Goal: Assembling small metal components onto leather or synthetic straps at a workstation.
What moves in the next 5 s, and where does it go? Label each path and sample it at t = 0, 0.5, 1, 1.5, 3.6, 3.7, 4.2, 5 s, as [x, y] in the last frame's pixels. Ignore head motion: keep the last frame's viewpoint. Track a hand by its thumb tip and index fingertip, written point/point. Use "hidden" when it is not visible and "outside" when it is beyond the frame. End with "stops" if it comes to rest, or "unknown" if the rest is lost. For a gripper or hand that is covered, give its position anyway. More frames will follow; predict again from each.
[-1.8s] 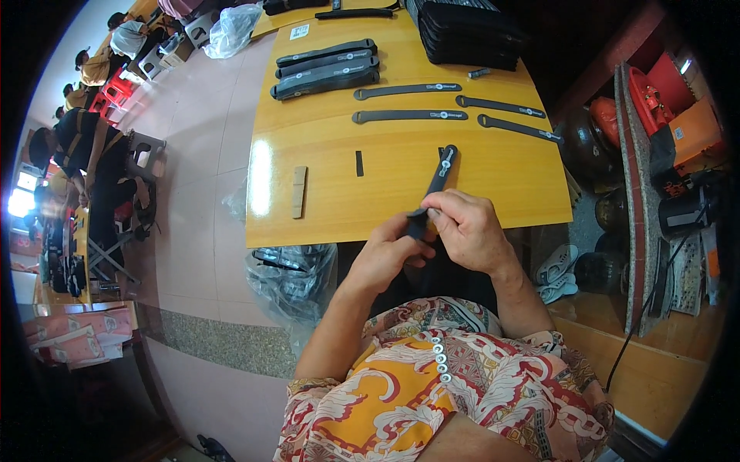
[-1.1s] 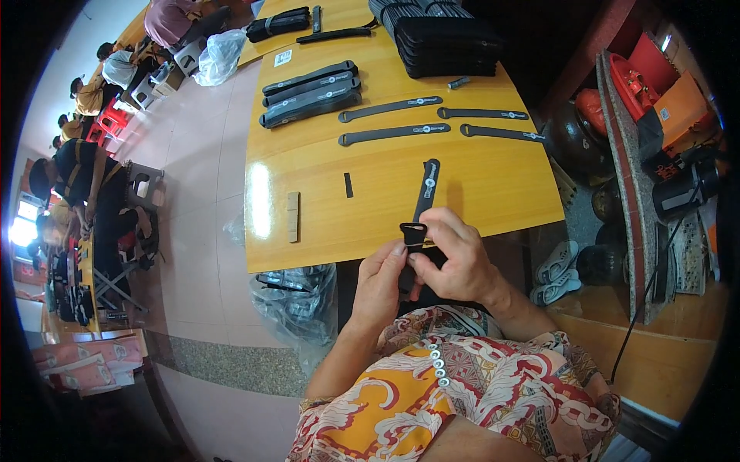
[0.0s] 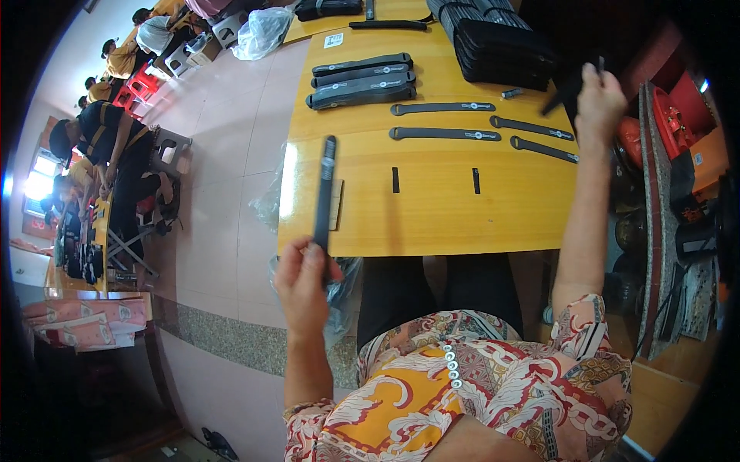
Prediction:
black strap bundle: [324, 202] [306, 176] stops
black strap with white logo: [569, 88] [538, 191] [479, 212] [452, 213] [444, 168] stops
black strap with white logo: [546, 150] [546, 150] [546, 150] [546, 150] [494, 218] [479, 217] [454, 190] [444, 180]
metal tweezers: [601, 66] [506, 188] [443, 242] [499, 213] [479, 220] [484, 217] [513, 186] [507, 177]
left hand: [314, 245]/[322, 241] [294, 201]/[282, 191] [429, 236]/[428, 232] [395, 215]/[402, 206] [468, 222]/[469, 210] [448, 219]/[448, 212] [387, 191]/[391, 186] [381, 183]/[378, 183]
right hand: [587, 64]/[583, 71] [516, 197]/[519, 195] [451, 243]/[457, 232] [503, 217]/[501, 205] [494, 220]/[497, 218] [492, 222]/[494, 214] [509, 188]/[506, 184] [501, 175]/[501, 176]

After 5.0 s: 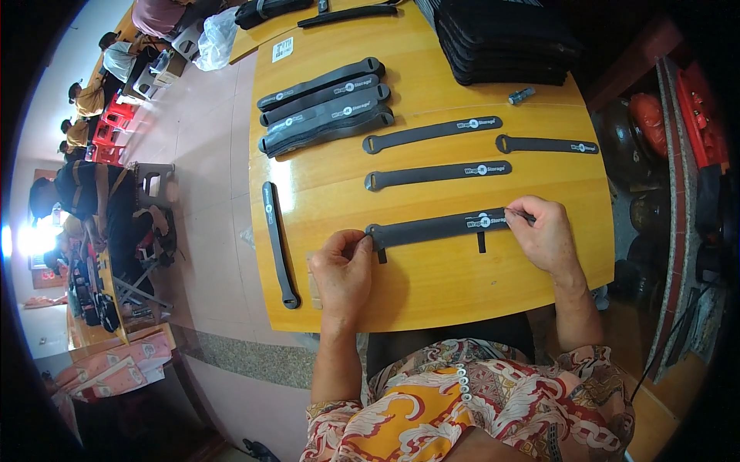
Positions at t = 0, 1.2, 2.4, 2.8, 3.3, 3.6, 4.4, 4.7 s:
black strap with white logo: [549, 144] [549, 144] [548, 158] [564, 163] [442, 289] [444, 269] [440, 235] [437, 234]
metal tweezers: [518, 215] [506, 213] hidden hidden [485, 285] [517, 250] [517, 218] [516, 217]
left hand: [365, 239]/[363, 237] [359, 241]/[353, 241] [397, 294]/[395, 289] [404, 299]/[402, 287] [391, 299]/[392, 288] [373, 281]/[370, 276] [363, 243]/[360, 239] [366, 242]/[361, 239]
right hand: [510, 214]/[510, 212] [505, 218]/[512, 217] [553, 163]/[557, 156] [568, 176]/[576, 174] [495, 288]/[497, 278] [518, 255]/[514, 248] [509, 219]/[510, 216] [508, 219]/[510, 215]

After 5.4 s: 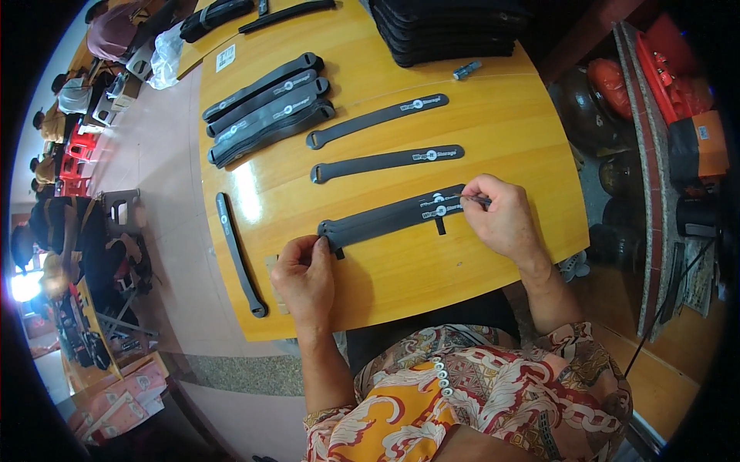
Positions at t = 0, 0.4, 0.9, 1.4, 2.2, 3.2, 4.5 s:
black strap with white logo: [387, 161] [387, 161] [387, 161] [387, 161] [402, 243] [399, 230] [398, 229]
metal tweezers: [474, 199] [474, 199] [475, 195] [453, 149] [488, 210] [477, 202] [471, 200]
left hand: [321, 242]/[318, 241] [323, 240]/[320, 242] [321, 236]/[316, 234] [321, 175]/[312, 167] [326, 261]/[324, 256] [322, 247]/[318, 246] [323, 245]/[319, 246]
right hand: [467, 198]/[470, 200] [468, 200]/[473, 199] [472, 197]/[478, 186] [456, 156]/[455, 140] [479, 214]/[479, 209] [472, 203]/[474, 200] [470, 205]/[475, 198]

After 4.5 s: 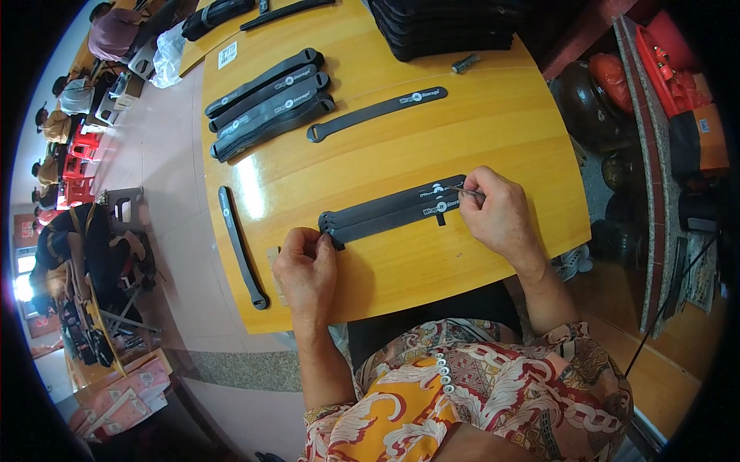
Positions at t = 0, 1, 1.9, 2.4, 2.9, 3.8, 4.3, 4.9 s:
black strap with white logo: [376, 111] [374, 110] [399, 236] [397, 227] [398, 223] [397, 224] [392, 228] [392, 228]
metal tweezers: [469, 192] hidden [486, 206] [476, 196] [476, 195] [468, 192] [444, 171] [445, 135]
left hand: [323, 238]/[318, 239] [313, 133]/[303, 124] [326, 259]/[321, 254] [326, 242]/[321, 238] [325, 243]/[321, 242] [322, 241]/[318, 242] [329, 241]/[319, 227] [377, 244]/[352, 207]
right hand: [469, 196]/[473, 190] [437, 99]/[438, 90] [479, 213]/[479, 205] [471, 200]/[472, 196] [471, 199]/[472, 195] [469, 199]/[475, 196] [434, 181]/[446, 177] [450, 122]/[441, 140]

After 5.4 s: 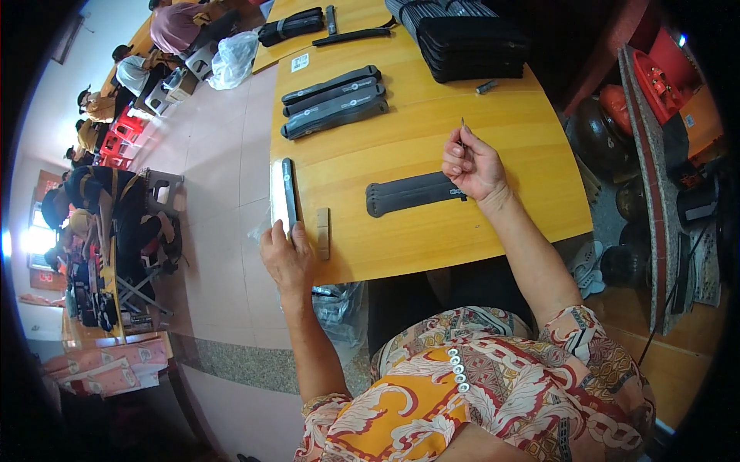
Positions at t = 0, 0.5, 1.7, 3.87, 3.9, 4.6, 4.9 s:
black strap bundle: [290, 208] [307, 191] [391, 207] [397, 212] [398, 209] [404, 207] [405, 208]
metal tweezers: [462, 131] [458, 132] [398, 268] [397, 268] [398, 268] [407, 262] [410, 259]
left hand: [292, 226]/[277, 218] [323, 228]/[316, 225] [372, 233]/[388, 227] [387, 237]/[395, 232] [387, 238]/[396, 233] [403, 231]/[410, 225] [406, 231]/[412, 226]
right hand: [467, 126]/[460, 138] [461, 131]/[447, 135] [410, 271]/[409, 266] [414, 271]/[412, 271] [415, 271]/[413, 272] [430, 261]/[428, 263] [429, 262]/[429, 265]

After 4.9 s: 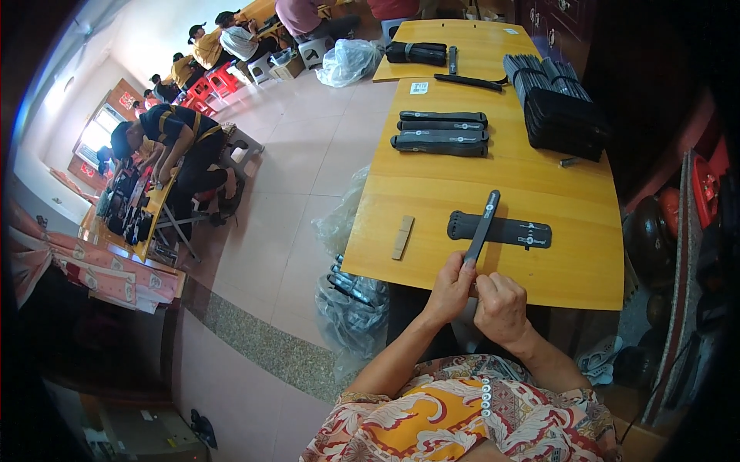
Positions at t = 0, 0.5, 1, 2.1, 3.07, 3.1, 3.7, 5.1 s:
black strap bundle: [478, 240] [474, 241] [476, 237] [485, 240] [461, 235] [462, 235] [497, 260] [485, 251]
metal tweezers: [470, 283] [476, 281] hidden [476, 288] hidden hidden hidden [488, 231]
left hand: [473, 259]/[477, 258] [469, 259]/[473, 261] [472, 261]/[473, 258] [476, 254]/[478, 264] [464, 252]/[471, 263] [464, 252]/[472, 263] [467, 247]/[490, 257] [463, 274]/[448, 242]
right hand: [483, 291]/[483, 293] [487, 285]/[486, 286] [486, 285]/[488, 288] [485, 295]/[489, 294] [480, 304]/[483, 306] [481, 304]/[483, 306] [490, 300]/[490, 292] [492, 240]/[496, 242]

